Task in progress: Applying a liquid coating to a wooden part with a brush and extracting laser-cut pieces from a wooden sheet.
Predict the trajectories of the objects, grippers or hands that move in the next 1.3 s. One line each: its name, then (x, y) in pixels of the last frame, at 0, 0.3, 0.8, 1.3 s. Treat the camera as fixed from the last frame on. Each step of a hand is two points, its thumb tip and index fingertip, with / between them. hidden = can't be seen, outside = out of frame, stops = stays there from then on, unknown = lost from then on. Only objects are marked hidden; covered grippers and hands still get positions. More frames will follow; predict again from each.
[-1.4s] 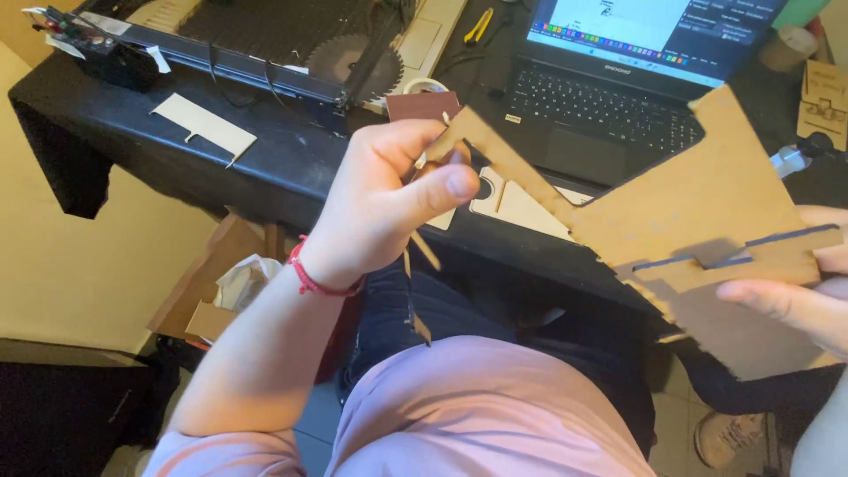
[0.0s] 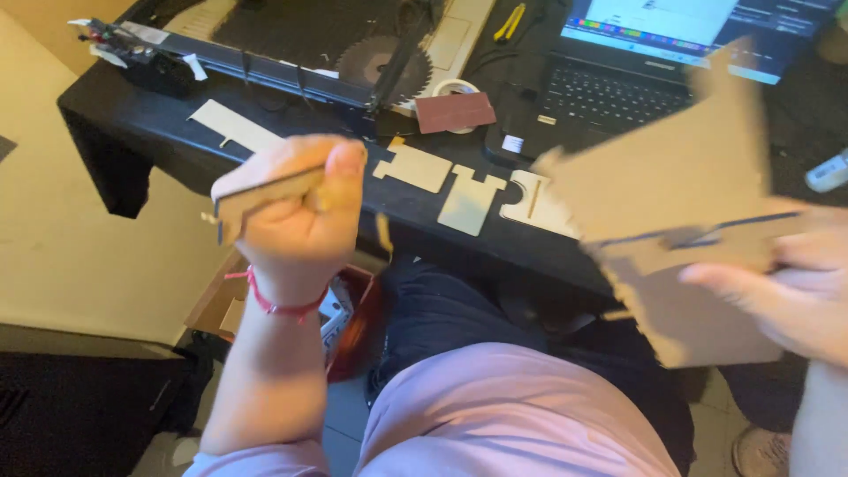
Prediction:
large laser-cut wooden sheet: (669, 212) (600, 83) (260, 36) (316, 79)
thin wooden scrap frame: (278, 196) (165, 257) (197, 279) (252, 241)
narrow notched wooden piece: (702, 244) (622, 146) (491, 128) (391, 114)
left hand: (340, 144)/(354, 155) (206, 229)/(243, 233) (213, 255)/(239, 261) (270, 228)/(290, 232)
right hand: (695, 272)/(694, 237) (635, 156)/(615, 146) (327, 47)/(296, 33) (405, 116)/(406, 112)

